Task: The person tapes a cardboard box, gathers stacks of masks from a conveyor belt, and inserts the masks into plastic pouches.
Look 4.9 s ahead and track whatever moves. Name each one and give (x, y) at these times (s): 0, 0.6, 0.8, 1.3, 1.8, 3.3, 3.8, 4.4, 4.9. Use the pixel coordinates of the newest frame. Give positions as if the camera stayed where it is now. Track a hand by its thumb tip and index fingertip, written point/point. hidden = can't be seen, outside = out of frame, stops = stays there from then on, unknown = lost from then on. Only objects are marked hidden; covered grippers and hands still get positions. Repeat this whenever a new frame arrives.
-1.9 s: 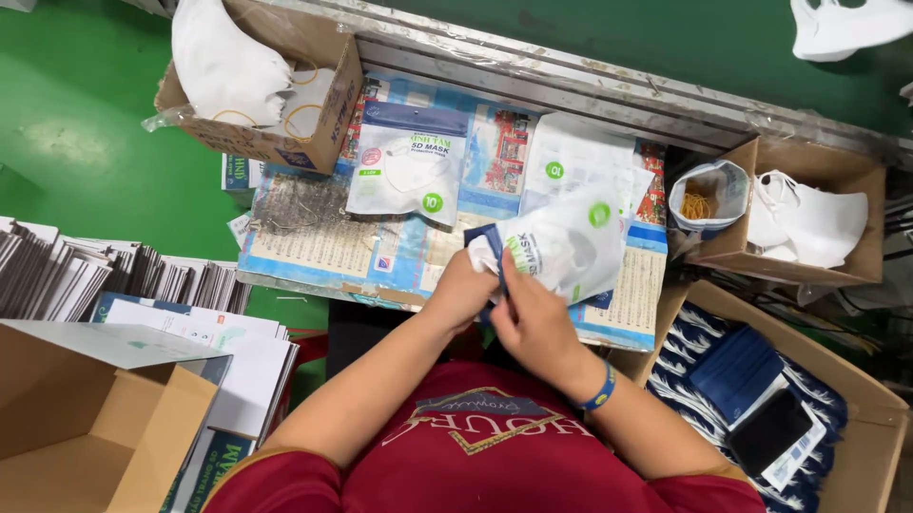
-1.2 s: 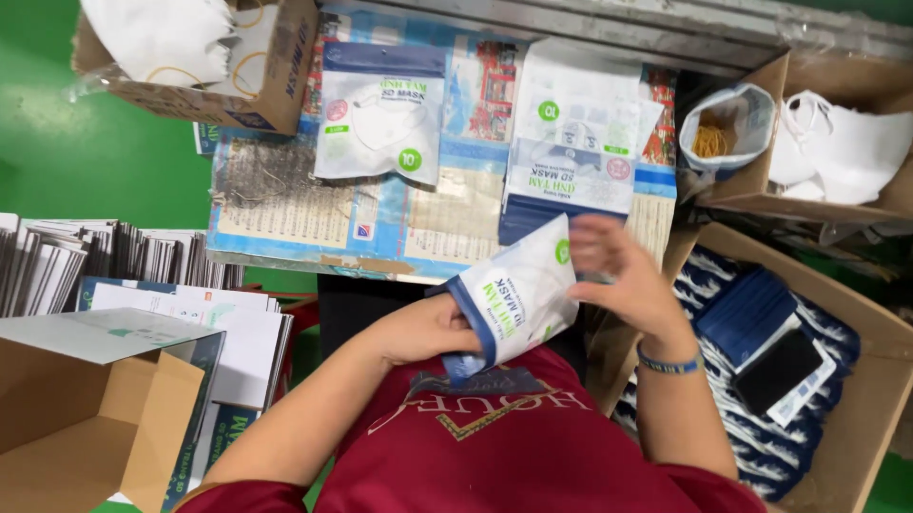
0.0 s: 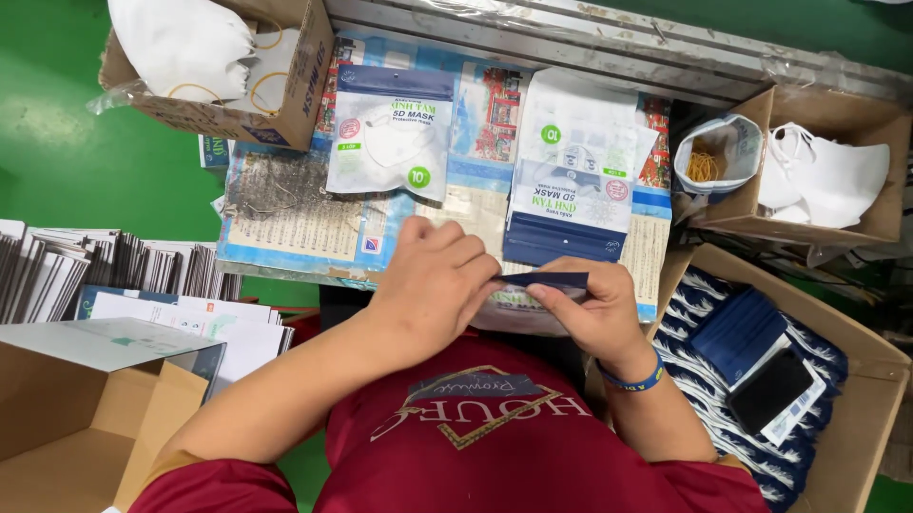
white and navy mask pouch: (521, 302) (511, 280) (508, 289) (498, 295) (403, 118) (391, 93) stops
stack of white masks: hidden outside outside outside outside outside outside outside (503, 221)
left hand: (498, 287)/(500, 242) (463, 271)/(455, 257) (484, 285)/(474, 224) (483, 285)/(475, 275) (378, 61)/outside (473, 124)/(479, 84) outside outside (454, 233)/(445, 153)
right hand: (538, 290)/(537, 283) (558, 270)/(553, 257) (536, 276)/(526, 259) (530, 285)/(520, 276) (448, 73)/(465, 97) outside outside outside (479, 239)/(472, 209)

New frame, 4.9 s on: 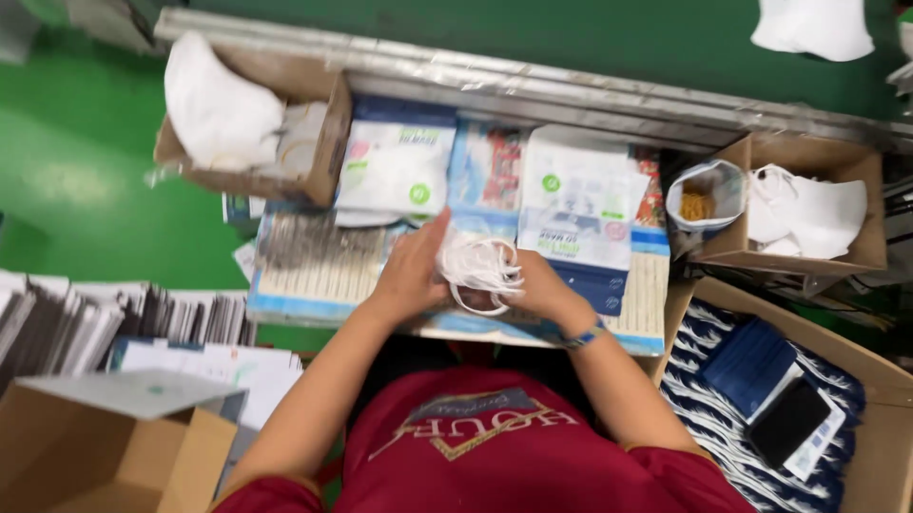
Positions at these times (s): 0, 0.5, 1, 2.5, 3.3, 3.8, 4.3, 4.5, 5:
white and navy mask pouch: (576, 254) (576, 254) (573, 254) (588, 249) (563, 271) (535, 385) (544, 355) (510, 333) (395, 149)
stack of white masks: (478, 266) (468, 305) (476, 305) (506, 290) (509, 278) hidden hidden hidden hidden
left hand: (456, 284)/(444, 213) (460, 291)/(454, 236) (442, 298)/(426, 289) (518, 268)/(518, 254) (525, 281)/(543, 275) (522, 409)/(530, 399) (517, 347)/(509, 338) (478, 308)/(463, 299) (438, 184)/(428, 136)
right hand: (480, 289)/(473, 261) (473, 315)/(468, 287) (588, 298)/(582, 275) (554, 270)/(554, 237) (523, 312)/(518, 284) (531, 393)/(523, 367) (569, 345)/(564, 337) (562, 303)/(557, 298) (544, 222)/(558, 185)

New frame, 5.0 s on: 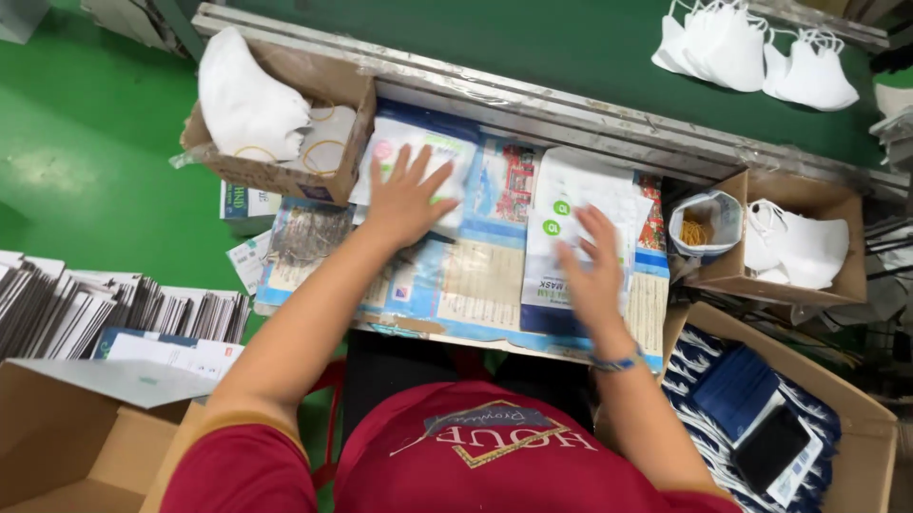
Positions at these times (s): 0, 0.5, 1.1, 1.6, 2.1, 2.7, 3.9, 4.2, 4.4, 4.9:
white and navy mask pouch: (573, 264) (573, 264) (573, 264) (573, 264) (573, 264) (573, 264) (586, 264) (582, 273) (579, 279) (636, 315)
stack of white masks: (712, 47) (712, 47) (551, 18) (582, 10) (482, 280) (470, 339) (566, 409) (553, 396) (557, 399) (542, 322)
left hand: (457, 201)/(452, 154) (455, 281)/(454, 253) (516, 152)/(515, 111) (580, 33)/outside (465, 320)/(443, 223) (454, 316)/(452, 284) (553, 414)/(552, 398) (533, 397)/(531, 385) (531, 403)/(536, 388) (530, 306)/(534, 284)
right hand: (561, 246)/(578, 211) (659, 168)/(692, 133) (561, 61)/(583, 39) (612, 35)/(632, 13) (483, 312)/(489, 269) (468, 338)/(465, 308) (586, 313)/(585, 304) (586, 298)/(591, 291) (573, 304)/(563, 285) (584, 302)/(575, 281)

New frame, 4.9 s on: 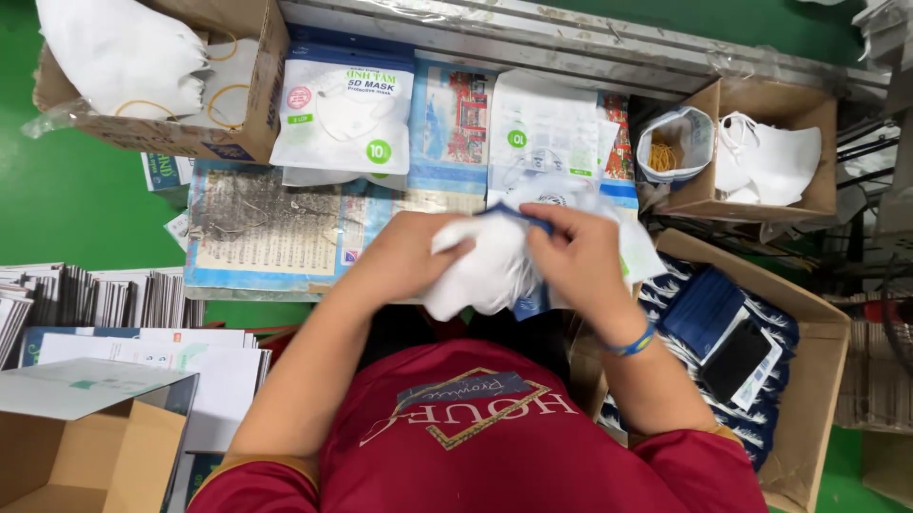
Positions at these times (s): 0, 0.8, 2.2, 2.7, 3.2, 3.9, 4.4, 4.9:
white and navy mask pouch: (585, 245) (509, 252) (478, 310) (339, 94) (321, 90) stops
stack of white masks: (482, 265) (424, 232) hidden hidden hidden hidden hidden hidden
stack of white masks: outside outside outside outside outside outside (423, 269) (445, 263)
left hand: (472, 247)/(477, 221) (453, 256)/(461, 245) (443, 291)/(420, 286) (331, 35)/outside (472, 1)/outside outside (407, 271)/(409, 220) (417, 303)/(416, 209)
right hand: (530, 236)/(520, 213) (460, 289)/(464, 231) (529, 279)/(528, 276) (549, 186)/(539, 164) outside outside (439, 264)/(438, 205) (447, 302)/(441, 271)

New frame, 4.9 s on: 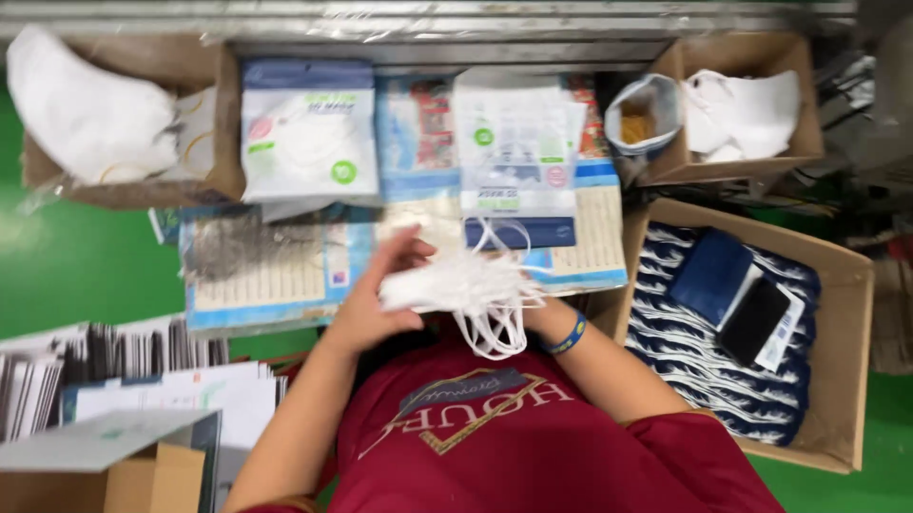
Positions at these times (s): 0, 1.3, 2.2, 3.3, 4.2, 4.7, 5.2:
white and navy mask pouch: (516, 178) (508, 191) (501, 205) (508, 217) (508, 243) (487, 330) (450, 315)
stack of white masks: (459, 288) (513, 342) (428, 311) (471, 300) (436, 281) hidden hidden
left hand: (429, 322)/(416, 234) (505, 335)/(510, 304) (418, 285)/(439, 255) (450, 278)/(464, 251) (442, 271)/(456, 254) (463, 350)/(478, 341) (421, 310)/(418, 300)
right hand: (462, 321)/(452, 292) (513, 260)/(524, 251) (493, 254)/(486, 236) (482, 257)/(477, 233) (462, 275)/(459, 242) (479, 357)/(463, 345) (467, 294)/(467, 290)

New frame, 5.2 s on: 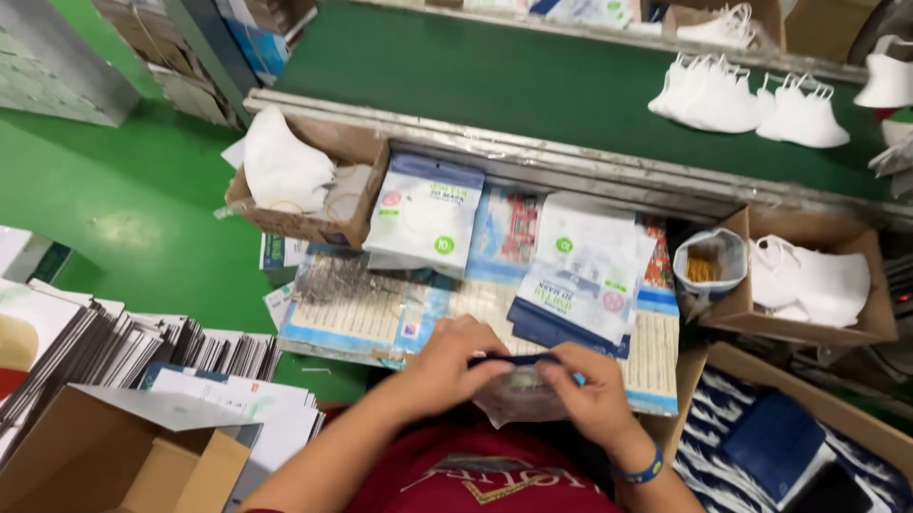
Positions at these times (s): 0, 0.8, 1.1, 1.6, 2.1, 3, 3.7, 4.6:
white and navy mask pouch: (519, 389) (451, 221) (443, 247) (450, 287) (343, 390) (156, 460) (96, 512) hidden
stack of white masks: (802, 115) (802, 115) (802, 115) (802, 115) hidden hidden hidden (589, 101)
left hand: (501, 371)/(500, 362) (441, 252)/(422, 217) (421, 291)/(342, 212) (427, 330)/(392, 260) (321, 402)/(345, 351) (152, 456)/(141, 434) (55, 386)/outside (457, 292)/(449, 268)
right hand: (543, 370)/(543, 368) (456, 213)/(455, 204) (468, 285)/(468, 257) (460, 332)/(459, 296) (381, 400)/(369, 322) (448, 368)/(436, 362) (478, 383)/(466, 375) (590, 131)/(615, 113)

